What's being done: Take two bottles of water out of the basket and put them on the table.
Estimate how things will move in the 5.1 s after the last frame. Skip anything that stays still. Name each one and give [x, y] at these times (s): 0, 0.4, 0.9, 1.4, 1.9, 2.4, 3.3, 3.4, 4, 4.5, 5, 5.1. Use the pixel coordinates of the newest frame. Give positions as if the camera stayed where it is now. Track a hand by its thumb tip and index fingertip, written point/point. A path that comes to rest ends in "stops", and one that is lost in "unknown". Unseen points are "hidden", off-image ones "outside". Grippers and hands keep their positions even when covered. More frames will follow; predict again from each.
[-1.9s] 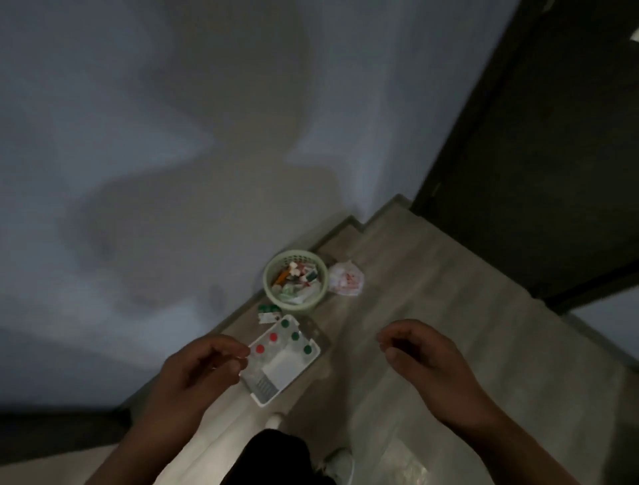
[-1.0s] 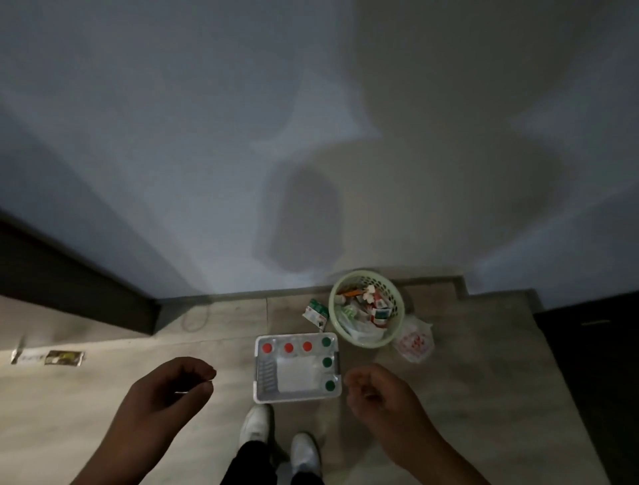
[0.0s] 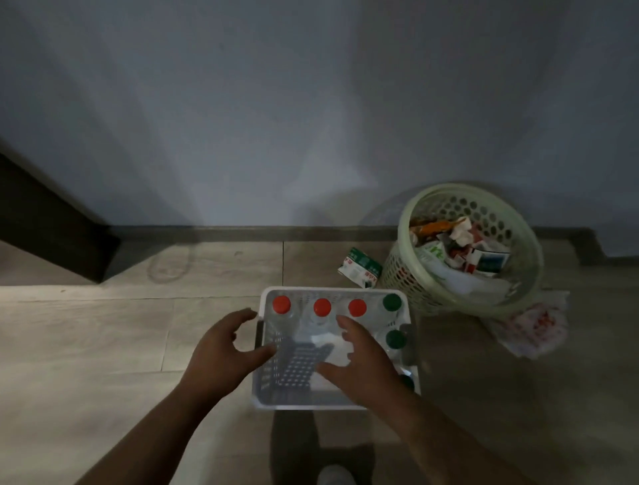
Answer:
clear water bottle with red cap: [285, 320] [285, 320] [283, 327] [267, 332] [197, 339] hidden hidden hidden hidden hidden hidden hidden
clear water bottle with red cap: [321, 323] [321, 323] [316, 326] [312, 332] [278, 335] hidden hidden hidden hidden hidden hidden hidden
left hand: [274, 349]/[254, 310] [285, 335]/[273, 292] [298, 334]/[290, 298] [282, 338]/[272, 309] [217, 337]/[211, 304] unknown
right hand: [316, 360]/[335, 311] [303, 336]/[315, 302] [300, 324]/[311, 298] [297, 335]/[311, 306] [261, 321]/[269, 299] unknown

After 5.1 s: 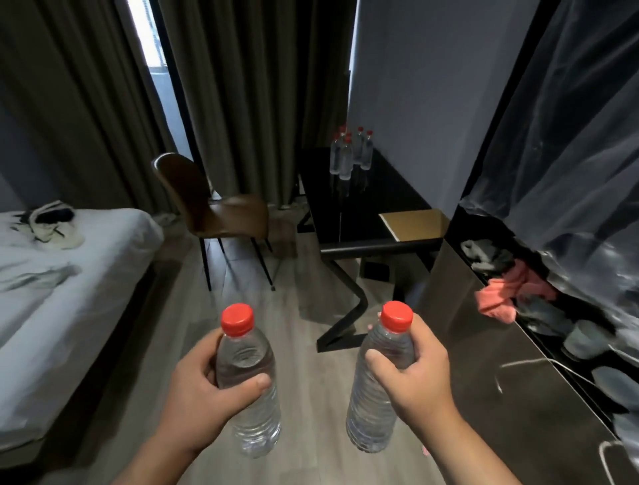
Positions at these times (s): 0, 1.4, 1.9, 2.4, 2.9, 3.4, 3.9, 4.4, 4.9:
clear water bottle with red cap: [249, 383] [213, 172] [234, 146] [258, 128] [298, 130] [324, 134] [358, 126] [369, 143] [367, 153]
clear water bottle with red cap: [380, 378] [271, 174] [280, 152] [292, 143] [323, 145] [342, 146] [362, 141] [370, 155] [370, 160]
left hand: [269, 390]/[260, 343] [221, 166]/[219, 148] [241, 136]/[238, 127] [257, 116]/[262, 115] [298, 122]/[304, 117] [324, 124]/[332, 124] [354, 120]/[360, 114] [367, 137]/[374, 130] [364, 147]/[369, 142]
right hand: [370, 351]/[375, 334] [262, 151]/[267, 151] [272, 134]/[275, 130] [287, 128]/[288, 120] [320, 130]/[322, 124] [341, 131]/[344, 126] [361, 126]/[364, 123] [370, 140]/[373, 141] [367, 148]/[371, 146]

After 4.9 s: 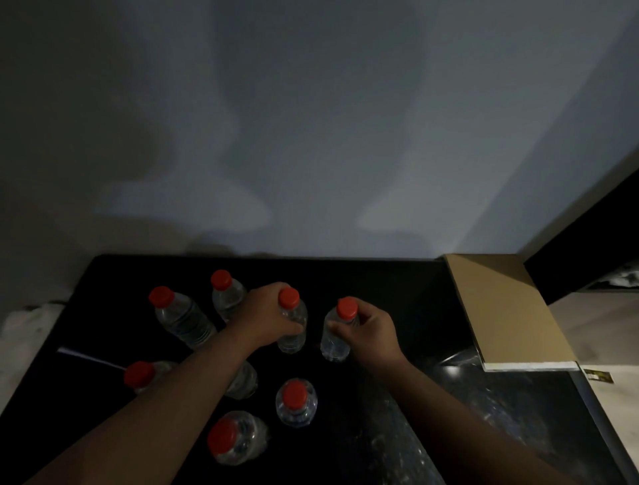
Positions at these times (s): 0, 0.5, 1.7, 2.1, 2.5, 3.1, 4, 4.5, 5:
clear water bottle with red cap: [339, 331] [339, 335] [330, 345] [330, 345] [330, 345] hidden hidden hidden hidden
left hand: [302, 332]/[294, 308] [295, 318]/[293, 302] [305, 412]/[297, 368] outside/[398, 457] outside outside outside outside outside
right hand: [328, 326]/[333, 314] [330, 342]/[336, 312] [414, 441]/[415, 383] outside/[506, 473] outside outside unknown

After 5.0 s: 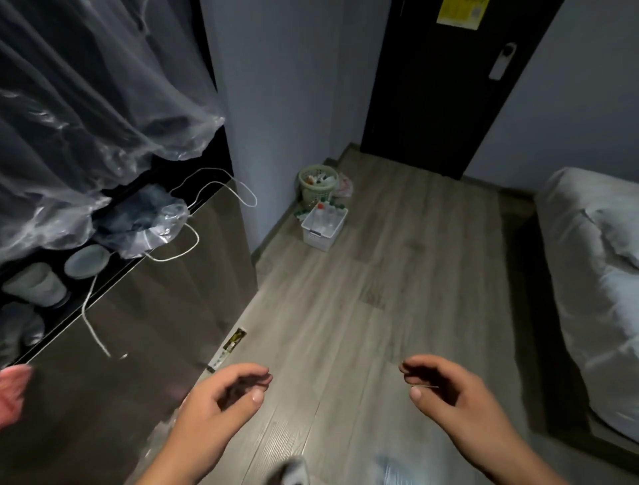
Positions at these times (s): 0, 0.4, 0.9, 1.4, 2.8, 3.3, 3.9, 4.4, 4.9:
left hand: [264, 403]/[269, 372] [350, 291]/[350, 280] [388, 219]/[369, 216] [354, 173]/[348, 173] [369, 82]/[365, 89] [358, 81]/[352, 84] [373, 93]/[366, 103] [363, 154]/[360, 155] [348, 191]/[344, 195]
right hand: [410, 397]/[403, 374] [452, 328]/[451, 309] [464, 204]/[450, 204] [415, 172]/[412, 157] [400, 91]/[396, 87] [377, 82]/[374, 77] [375, 96]/[371, 93] [360, 145]/[356, 144] [341, 192]/[335, 192]

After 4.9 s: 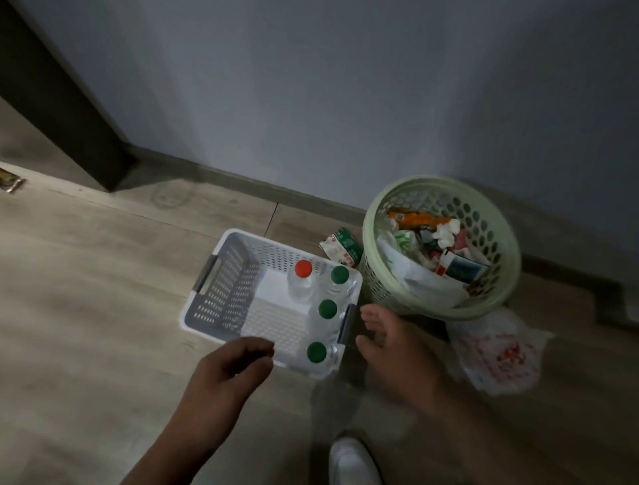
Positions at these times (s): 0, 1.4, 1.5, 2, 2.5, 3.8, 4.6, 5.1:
clear water bottle with red cap: [302, 283] [258, 289] [248, 292] [243, 297] [246, 294] hidden hidden hidden
clear water bottle with green cap: [334, 287] [313, 287] [304, 286] [275, 291] [275, 287] hidden hidden hidden
left hand: [273, 367]/[279, 349] [259, 283]/[256, 268] [248, 288]/[245, 275] [245, 291]/[241, 280] [256, 306]/[247, 280] unknown
right hand: [354, 336]/[354, 307] [304, 282]/[304, 272] [297, 280]/[293, 269] [267, 290]/[260, 262] [273, 308]/[261, 285] unknown

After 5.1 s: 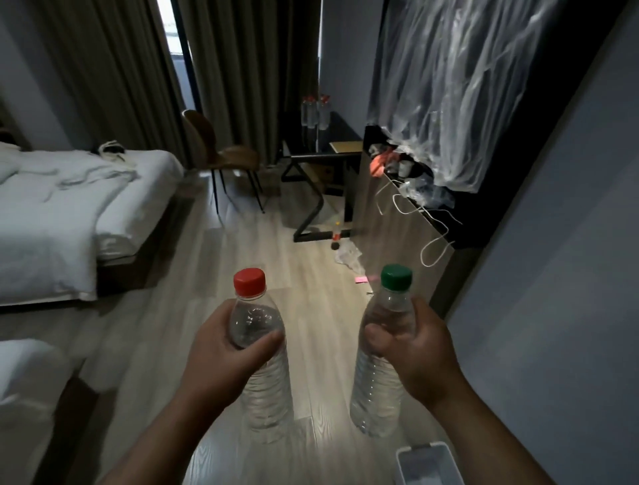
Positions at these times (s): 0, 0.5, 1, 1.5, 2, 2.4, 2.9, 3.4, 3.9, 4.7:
clear water bottle with red cap: [261, 357] [228, 235] [285, 185] [291, 151] [276, 127] [277, 116] [271, 98] [258, 96] [256, 89] [291, 100]
clear water bottle with green cap: [384, 352] [303, 230] [338, 187] [337, 150] [315, 127] [310, 120] [297, 102] [282, 102] [277, 95] [303, 106]
left hand: [279, 338]/[270, 319] [238, 223]/[236, 219] [293, 177]/[289, 177] [296, 144]/[291, 144] [280, 122]/[277, 122] [282, 112]/[279, 112] [273, 94]/[270, 93] [261, 92]/[259, 95] [259, 86]/[259, 88] [292, 97]/[293, 102]
right hand: [367, 336]/[377, 315] [294, 220]/[305, 212] [332, 180]/[336, 175] [332, 143]/[334, 143] [311, 122]/[315, 122] [306, 117]/[309, 115] [293, 96]/[294, 98] [278, 100]/[280, 97] [274, 92]/[277, 93] [302, 105]/[306, 104]

